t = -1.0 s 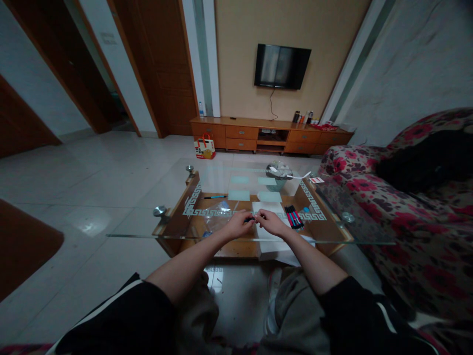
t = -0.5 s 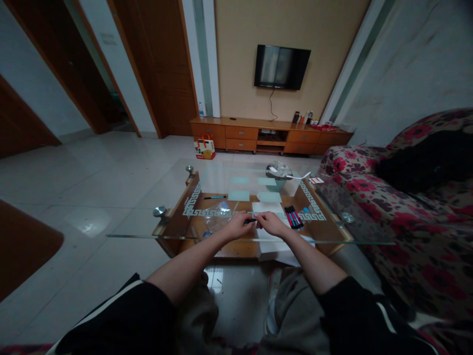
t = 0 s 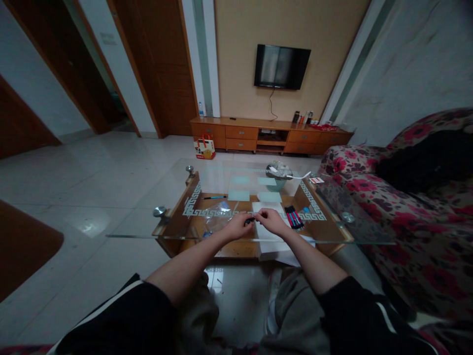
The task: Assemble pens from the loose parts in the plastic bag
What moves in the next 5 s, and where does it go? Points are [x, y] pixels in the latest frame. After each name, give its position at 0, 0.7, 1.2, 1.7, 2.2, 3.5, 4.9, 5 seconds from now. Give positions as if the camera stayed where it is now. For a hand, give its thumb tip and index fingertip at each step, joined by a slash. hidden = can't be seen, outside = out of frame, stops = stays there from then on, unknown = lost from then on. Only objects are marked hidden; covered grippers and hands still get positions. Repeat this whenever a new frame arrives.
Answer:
blue and black pen: [251, 218] [253, 215] [252, 216] [252, 216] [252, 215] [282, 211] hidden hidden
left hand: [253, 224]/[255, 223] [249, 220]/[250, 222] [246, 223]/[250, 224] [246, 224]/[249, 224] [247, 222]/[249, 224] [240, 214]/[241, 213] [224, 204]/[224, 202] [226, 205]/[228, 202]
right hand: [255, 214]/[258, 221] [260, 209]/[262, 217] [258, 210]/[260, 218] [258, 210]/[260, 219] [257, 209]/[260, 217] [285, 216]/[283, 214] [270, 212]/[269, 208] [269, 213]/[268, 209]

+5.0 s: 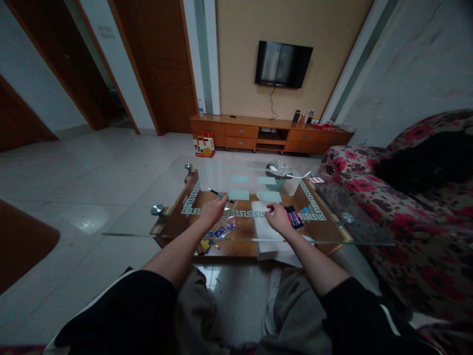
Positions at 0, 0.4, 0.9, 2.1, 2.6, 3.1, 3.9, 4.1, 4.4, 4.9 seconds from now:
blue and black pen: [221, 196] [241, 203] [246, 211] stops
left hand: [225, 203]/[227, 201] [233, 212]/[241, 209] [238, 217]/[248, 212] [249, 217]/[251, 214] stops
right hand: [269, 213]/[268, 208] [263, 207]/[262, 204] [259, 210]/[260, 214] [257, 209]/[256, 219] [257, 210]/[257, 213] [258, 211]/[258, 219] [262, 211]/[263, 212] [266, 215]/[266, 215] [265, 217]/[265, 217] [264, 211]/[265, 208]

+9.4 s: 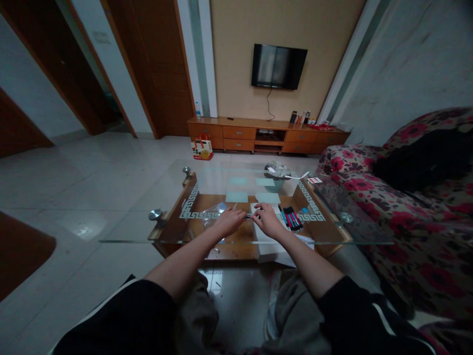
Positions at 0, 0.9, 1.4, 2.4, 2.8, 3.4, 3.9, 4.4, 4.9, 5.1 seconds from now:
black pen grip sleeve: hidden [250, 216] [250, 215] [250, 213] [253, 210] [264, 205] [261, 206] [265, 213] [265, 217] [264, 218]
right hand: [252, 217]/[254, 219] [254, 217]/[254, 215] [255, 216]/[254, 215] [255, 214]/[255, 212] [259, 208]/[259, 209] [269, 204]/[268, 204] [267, 210]/[265, 208] [272, 210]/[269, 209] [268, 215]/[265, 212] [268, 217]/[265, 214]

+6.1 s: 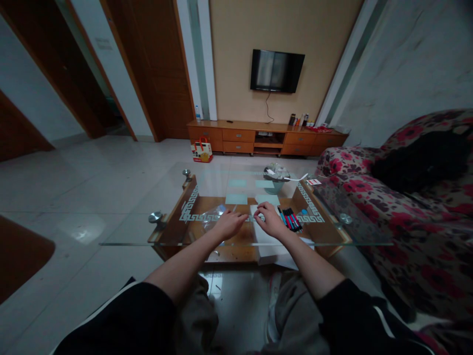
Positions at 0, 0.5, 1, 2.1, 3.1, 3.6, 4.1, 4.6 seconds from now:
blue and black pen: [242, 217] [240, 217] [231, 214] [234, 216] [235, 217] [240, 211] stops
left hand: [242, 223]/[247, 219] [239, 223]/[244, 218] [231, 217]/[235, 215] [237, 221]/[238, 216] [236, 222]/[240, 216] [242, 212]/[247, 210] [243, 213]/[250, 210] [243, 211]/[244, 214]
right hand: [257, 217]/[255, 216] [256, 217]/[256, 217] [254, 220]/[253, 219] [266, 220]/[266, 222] [270, 225]/[271, 223] [256, 210]/[251, 213] [257, 218]/[254, 212] [276, 209]/[276, 201]

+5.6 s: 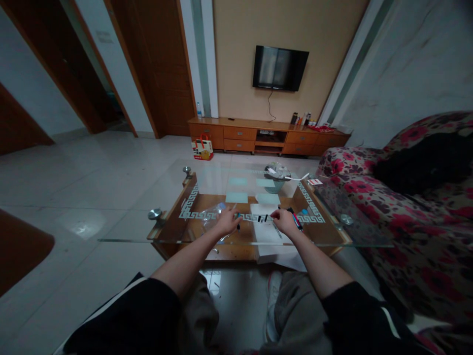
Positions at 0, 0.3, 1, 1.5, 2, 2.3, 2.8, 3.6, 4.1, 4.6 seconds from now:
blue and black pen: [238, 221] [237, 221] [236, 221] [236, 221] [237, 218] [239, 212] [250, 216] [250, 214] [245, 212] [244, 215]
left hand: [241, 217]/[239, 214] [239, 216]/[238, 214] [236, 213]/[237, 212] [240, 218]/[238, 213] [240, 217]/[240, 212] [241, 215]/[243, 205] [252, 220]/[254, 215] [252, 218]/[254, 213] [247, 213]/[248, 204] [246, 214]/[247, 205]
right hand: [277, 219]/[271, 217] [273, 220]/[271, 220] [273, 220]/[272, 220] [276, 219]/[275, 220] [278, 212]/[276, 211] [272, 208]/[267, 206] [258, 209]/[255, 208] [260, 210]/[254, 209] [276, 223]/[273, 222] [271, 225]/[271, 226]

